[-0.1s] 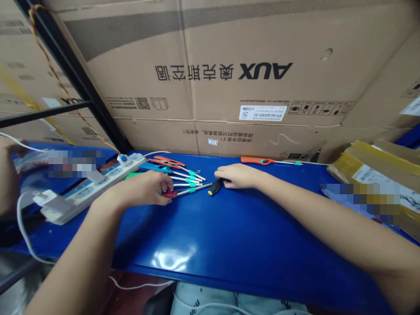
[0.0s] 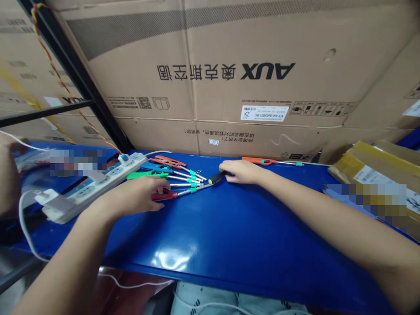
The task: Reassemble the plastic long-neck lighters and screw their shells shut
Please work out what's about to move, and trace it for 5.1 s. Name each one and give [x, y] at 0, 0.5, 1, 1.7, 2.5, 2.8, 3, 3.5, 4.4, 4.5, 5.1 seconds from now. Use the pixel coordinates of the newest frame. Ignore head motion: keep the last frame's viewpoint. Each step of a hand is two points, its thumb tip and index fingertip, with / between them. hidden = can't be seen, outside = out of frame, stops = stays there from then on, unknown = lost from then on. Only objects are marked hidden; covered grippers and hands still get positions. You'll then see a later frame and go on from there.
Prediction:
black and yellow screwdriver: [218, 177] [215, 159] [221, 155] stops
red lighter shell cover half: [161, 195] [160, 195] [202, 206] [264, 224] [252, 202] [251, 198] [252, 198] [251, 196] [253, 193] stops
red lighter shell base half: [162, 198] [161, 197] [203, 209] [264, 229] [256, 223] stops
clear lighter fuel tank: hidden hidden hidden hidden [245, 221] [245, 221] [245, 221] [245, 221] [250, 208] [246, 203] [253, 200]
green plastic trigger: hidden hidden hidden [270, 221] [267, 221] [267, 221] [267, 221] [267, 221] [268, 207] [268, 207] [266, 202]
metal lighter neck with wired igniter: [194, 190] [194, 190] [234, 206] [316, 232] [290, 202] stops
left hand: [161, 202]/[172, 193] [167, 198]/[168, 198] [204, 209]/[205, 210] [263, 241]/[272, 219] [241, 202]/[245, 199] [240, 200]/[243, 191] [242, 205]/[244, 190] [238, 201]/[243, 189] [243, 211]/[241, 210] [242, 205]/[239, 204] [247, 221]/[248, 216]
right hand: [227, 176]/[223, 176] [217, 167]/[215, 162] [253, 207]/[252, 209] [302, 235]/[294, 223] [273, 204]/[272, 208] [272, 199]/[271, 203] [273, 195]/[271, 201] [269, 194]/[268, 199] [266, 208]/[267, 207] [266, 208]/[266, 207] [268, 199]/[264, 196]

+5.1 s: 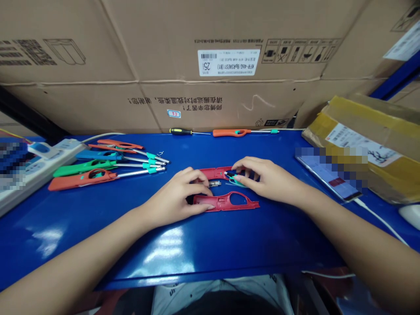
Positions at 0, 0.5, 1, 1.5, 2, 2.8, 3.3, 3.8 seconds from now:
red lighter shell cover half: [217, 173] [217, 173] [217, 173] [217, 173] [217, 173] [218, 172] [218, 164] [219, 160]
green plastic trigger: [236, 179] [239, 179] [241, 175] [247, 166] [247, 163] [250, 172] stops
left hand: [213, 205]/[215, 198] [212, 216]/[213, 201] [212, 207]/[215, 198] [207, 197]/[212, 197] [208, 199]/[213, 199] [199, 177]/[195, 169] [197, 168]/[194, 166] [210, 187]/[210, 179]
right hand: [236, 177]/[234, 173] [254, 190]/[257, 188] [245, 178]/[252, 178] [253, 166]/[256, 170] [257, 164]/[253, 166] [244, 165]/[242, 163] [244, 160]/[247, 162] [246, 157]/[242, 153]

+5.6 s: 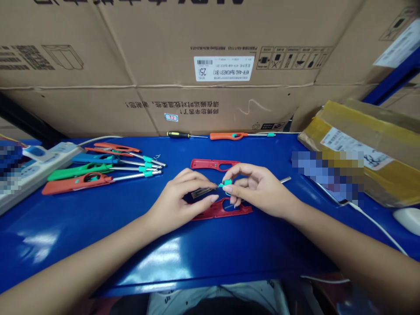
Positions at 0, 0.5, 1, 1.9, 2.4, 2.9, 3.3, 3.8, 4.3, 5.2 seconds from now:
green plastic trigger: [227, 184] [236, 177] [253, 165] [261, 185] [261, 189] [260, 201] [260, 206] [257, 204] [236, 187] [235, 199]
metal lighter neck with wired igniter: [283, 181] [255, 194] [267, 190] [258, 192] [259, 196] [254, 208] [254, 214] [260, 217] [263, 213] [263, 213]
left hand: [215, 198]/[218, 190] [219, 188]/[223, 185] [231, 178]/[227, 178] [235, 168]/[230, 169] [235, 175]/[228, 175] [218, 195]/[218, 195] [216, 207]/[216, 209] [216, 210]/[218, 208] [213, 203]/[216, 200] [214, 202]/[217, 201]
right hand: [221, 193]/[226, 183] [232, 173]/[232, 172] [249, 164]/[247, 159] [256, 198]/[255, 189] [259, 202]/[259, 196] [258, 214]/[258, 207] [259, 218]/[262, 212] [254, 215]/[256, 210] [228, 193]/[231, 193] [235, 201]/[228, 201]

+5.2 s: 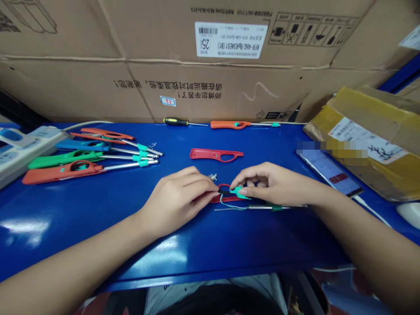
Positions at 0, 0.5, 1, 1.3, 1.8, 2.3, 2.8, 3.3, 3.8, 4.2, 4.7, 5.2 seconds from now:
green plastic trigger: [239, 192] [233, 196] [232, 193] [231, 192] [233, 198] [231, 200] [233, 203] [229, 188] [226, 190] [226, 194] [223, 195] [221, 194]
metal lighter neck with wired igniter: [270, 207] [257, 205] [257, 202] [251, 199] [254, 194] [258, 188] [257, 189] [256, 191] [255, 192] [255, 193] stops
left hand: [216, 195]/[219, 193] [218, 196]/[220, 193] [218, 195]/[220, 194] [214, 197]/[218, 196] [212, 209]/[222, 204] [209, 217]/[226, 212] [214, 213]/[225, 207] [214, 191]/[219, 189] [213, 190]/[220, 184] [215, 198]/[221, 197] [213, 196]/[217, 197] [207, 201]/[215, 201]
right hand: [238, 194]/[230, 193] [233, 198]/[224, 193] [230, 193]/[228, 191] [228, 192]/[227, 189] [230, 197]/[227, 194] [232, 201]/[228, 197] [235, 204]/[231, 201] [226, 187]/[224, 186] [228, 198]/[223, 186] [230, 203]/[223, 197] [226, 200]/[222, 195] [225, 200]/[219, 194]

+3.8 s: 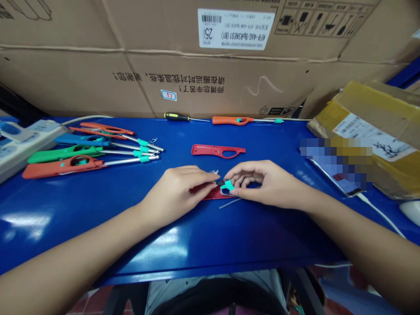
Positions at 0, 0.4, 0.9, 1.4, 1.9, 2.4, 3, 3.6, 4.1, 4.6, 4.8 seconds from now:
green plastic trigger: [228, 186] [228, 191] [225, 191] [223, 190] [222, 189] [224, 187] [223, 188] [223, 189] [222, 194] [224, 196] [226, 196]
left hand: [215, 186]/[222, 180] [217, 194]/[223, 194] [215, 192]/[219, 194] [209, 197]/[217, 197] [209, 192]/[211, 194] [208, 192]/[210, 193] [209, 191]/[212, 192] [212, 192]/[220, 188] [224, 198]/[226, 186] [224, 200]/[231, 191] [225, 200]/[234, 188]
right hand: [230, 194]/[225, 182] [232, 199]/[225, 193] [228, 197]/[224, 192] [227, 196]/[221, 190] [224, 195]/[220, 188] [225, 185]/[230, 183] [236, 190]/[235, 196] [237, 193]/[237, 199] [233, 197]/[228, 183] [230, 201]/[230, 198] [233, 198]/[235, 198]

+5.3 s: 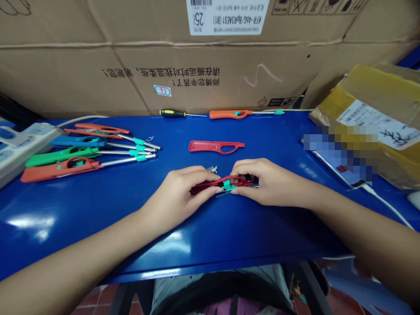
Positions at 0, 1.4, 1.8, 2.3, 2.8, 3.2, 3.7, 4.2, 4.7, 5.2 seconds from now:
green plastic trigger: [228, 186] [227, 174] [230, 176] [234, 179] [235, 182] [235, 180] [235, 177] [234, 174] [231, 177] [231, 183]
metal lighter neck with wired igniter: [255, 185] [257, 175] hidden hidden hidden hidden hidden hidden hidden hidden
left hand: [220, 191]/[224, 183] [221, 181]/[226, 169] [219, 176]/[224, 170] [222, 180]/[226, 174] [223, 183]/[227, 174] [225, 181]/[230, 174] [222, 179]/[224, 161] [220, 182]/[223, 176] [216, 182]/[219, 177] [216, 183]/[222, 180]
right hand: [234, 190]/[234, 190] [229, 175]/[226, 174] [231, 174]/[231, 175] [232, 176]/[231, 178] [232, 178]/[230, 178] [231, 176]/[230, 178] [232, 174]/[233, 175] [234, 173]/[233, 173] [229, 175]/[230, 176] [230, 184]/[227, 181]

